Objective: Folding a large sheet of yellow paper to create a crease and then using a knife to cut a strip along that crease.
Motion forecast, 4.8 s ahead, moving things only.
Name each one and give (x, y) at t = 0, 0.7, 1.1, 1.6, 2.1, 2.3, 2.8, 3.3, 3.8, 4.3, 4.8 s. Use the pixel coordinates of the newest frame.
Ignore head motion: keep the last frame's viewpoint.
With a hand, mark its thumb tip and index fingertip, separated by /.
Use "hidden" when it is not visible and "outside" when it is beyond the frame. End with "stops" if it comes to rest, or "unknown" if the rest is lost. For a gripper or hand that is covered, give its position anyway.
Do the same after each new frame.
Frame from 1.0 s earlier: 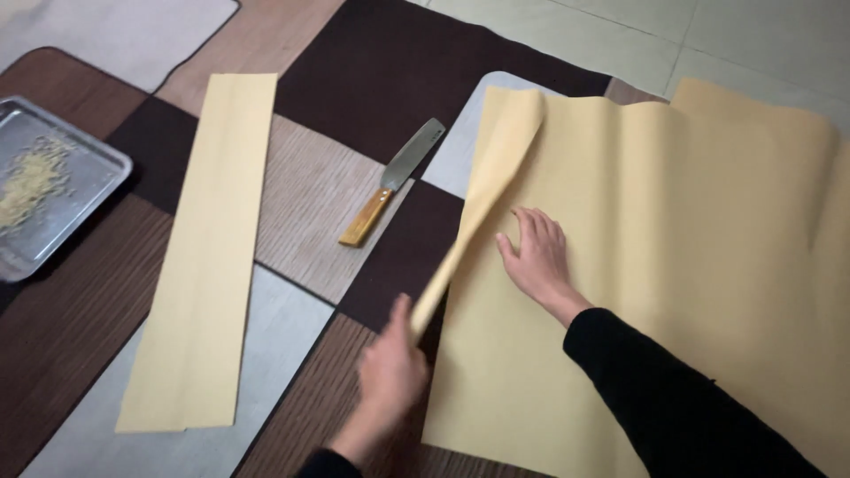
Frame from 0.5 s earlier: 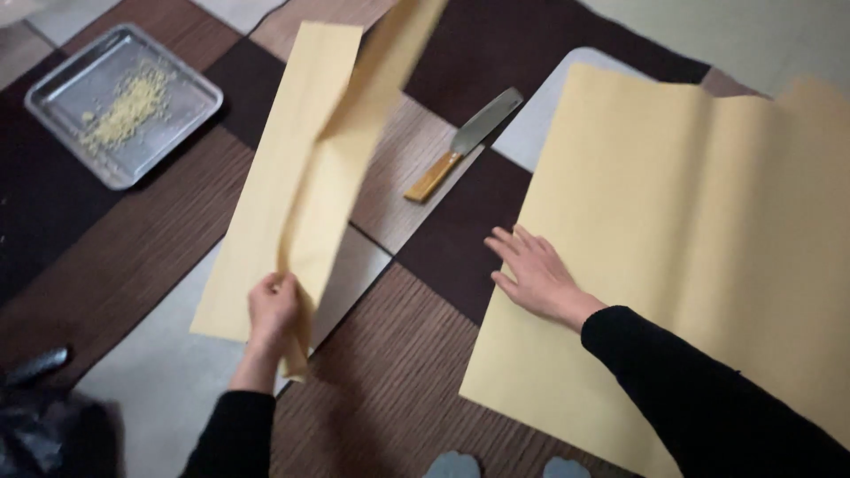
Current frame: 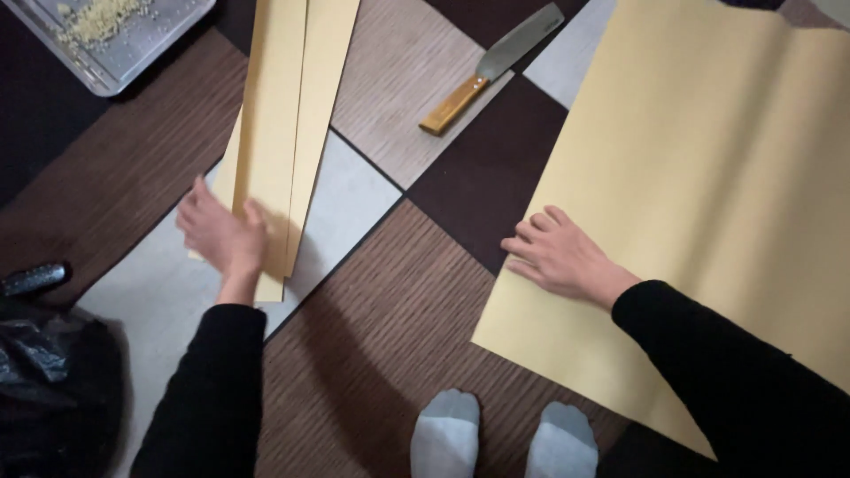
left hand: (250, 206)/(201, 181) (437, 282)/(433, 270) (435, 276)/(435, 261) (425, 275)/(428, 268) (432, 273)/(432, 269) (433, 271)/(432, 267) (435, 270)/(435, 267) (430, 270)/(433, 273) (426, 274)/(426, 273) (410, 281)/(409, 276) (399, 281)/(403, 275)
right hand: (509, 267)/(517, 248) (511, 264)/(534, 264) (511, 266)/(538, 271) (508, 270)/(530, 271) (486, 276)/(494, 264) (464, 287)/(460, 275) (457, 276)/(454, 271) (452, 280)/(452, 271) (455, 271)/(451, 266) (442, 285)/(440, 282) (437, 275)/(438, 280)

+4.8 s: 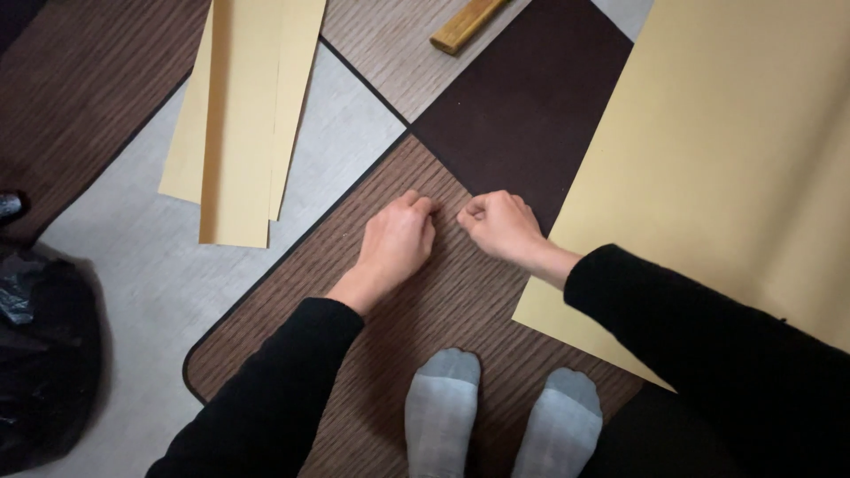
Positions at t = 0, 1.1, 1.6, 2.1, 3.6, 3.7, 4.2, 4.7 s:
left hand: (426, 222)/(429, 216) (431, 239)/(437, 224) (433, 242)/(436, 226) (442, 238)/(443, 210) (414, 225)/(417, 217) (441, 240)/(458, 233) (438, 230)/(449, 221) (446, 230)/(449, 226)
right hand: (465, 219)/(465, 225) (465, 231)/(468, 222) (457, 224)/(460, 217) (458, 229)/(469, 218) (516, 241)/(497, 212) stops

